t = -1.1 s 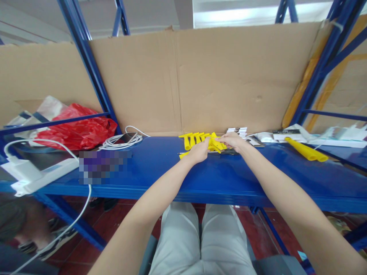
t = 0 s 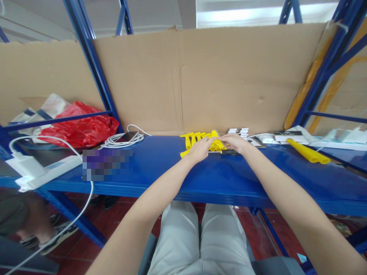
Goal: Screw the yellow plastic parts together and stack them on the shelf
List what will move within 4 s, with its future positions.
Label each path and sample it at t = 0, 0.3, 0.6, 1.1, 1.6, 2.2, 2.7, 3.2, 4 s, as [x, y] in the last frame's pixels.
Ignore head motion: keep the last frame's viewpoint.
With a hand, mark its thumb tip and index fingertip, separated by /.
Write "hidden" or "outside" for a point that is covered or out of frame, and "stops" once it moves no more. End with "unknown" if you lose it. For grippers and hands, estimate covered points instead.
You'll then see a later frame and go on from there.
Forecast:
left hand: [206, 146]/[215, 138] [207, 147]/[217, 139] [209, 148]/[217, 142] [209, 150]/[217, 144] [211, 152]/[218, 147] [212, 152]/[219, 147] [211, 152]/[220, 148] [211, 151]/[219, 148] [209, 148]/[216, 139]
right hand: [211, 136]/[216, 140] [227, 135]/[227, 138] [242, 146]/[240, 147] [242, 149]/[237, 147] [242, 150]/[237, 150] [240, 150]/[241, 151] [223, 141]/[223, 141] [221, 143]/[220, 143] [213, 140]/[216, 142]

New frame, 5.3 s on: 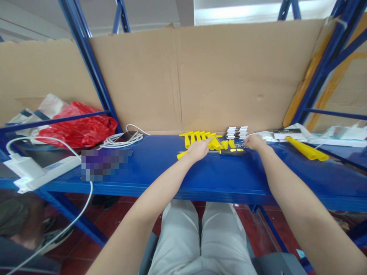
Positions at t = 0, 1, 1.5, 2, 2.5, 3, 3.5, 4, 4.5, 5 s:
yellow plastic T-shaped scraper handle: [201, 148] [201, 148] [199, 143] [198, 151] [198, 150] [199, 149] [197, 149] [194, 149] stops
black and yellow screwdriver: [222, 152] [222, 152] [222, 152] [222, 152] [222, 152] [222, 152] [222, 152] [222, 147] [236, 131] [245, 127]
left hand: [206, 147]/[211, 137] [207, 147]/[212, 136] [207, 137]/[211, 135] [209, 143]/[208, 141] [210, 142]/[207, 139] [211, 139]/[207, 137] [204, 139]/[202, 137] [201, 141]/[199, 137] stops
right hand: [245, 143]/[244, 144] [246, 146]/[243, 147] [239, 137]/[235, 139] [214, 137]/[215, 139] [213, 136]/[215, 133] [212, 132]/[212, 128] [224, 145]/[227, 144] [232, 152]/[232, 146] [253, 112]/[260, 120] [270, 115]/[274, 120]

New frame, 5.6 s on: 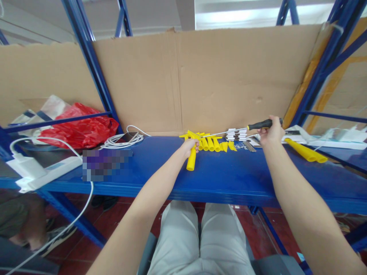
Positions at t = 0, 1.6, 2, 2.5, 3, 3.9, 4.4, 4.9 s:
black and yellow screwdriver: [244, 129] [244, 129] [243, 128] [237, 126] [235, 129] [234, 129] [233, 129] [231, 127]
right hand: [269, 118]/[273, 121] [269, 117]/[275, 122] [267, 116]/[272, 120] [269, 113]/[266, 120] [265, 115]/[263, 123] unknown

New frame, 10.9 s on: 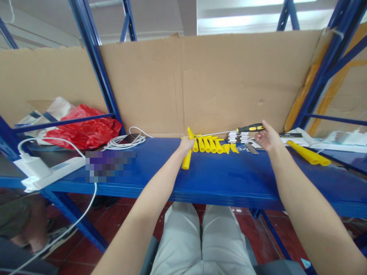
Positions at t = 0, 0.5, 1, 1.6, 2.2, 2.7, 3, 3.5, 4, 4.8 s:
yellow plastic T-shaped scraper handle: [188, 150] [189, 149] [190, 149] [192, 151] [199, 152] [199, 151] [199, 152] [201, 151] stops
black and yellow screwdriver: [234, 131] [238, 137] [228, 141] [212, 155] stops
left hand: [194, 142]/[194, 141] [195, 142]/[196, 140] [196, 141]/[198, 140] [199, 146]/[200, 137] [202, 151]/[211, 143] [203, 151]/[211, 146] [203, 151]/[211, 145] [205, 149]/[213, 146] [208, 148]/[215, 145] [207, 147]/[216, 142]
right hand: [259, 117]/[266, 128] [264, 124]/[269, 129] [247, 126]/[254, 131] [231, 151]/[236, 151] [244, 150]/[240, 151] [241, 153]/[240, 155] [241, 153]/[240, 155] [219, 144]/[219, 146] [219, 145]/[219, 147] [216, 142]/[219, 140]

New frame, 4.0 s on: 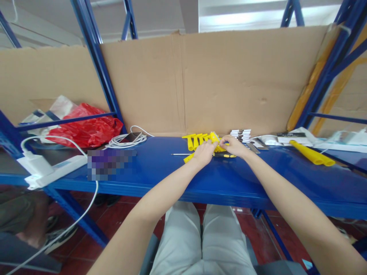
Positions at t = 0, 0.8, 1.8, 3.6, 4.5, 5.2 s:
left hand: [209, 147]/[216, 144] [208, 147]/[217, 141] [204, 148]/[217, 135] [214, 152]/[214, 134] [216, 156]/[220, 136] [218, 149]/[217, 130]
right hand: [220, 144]/[221, 146] [217, 141]/[220, 139] [221, 136]/[222, 140] unknown

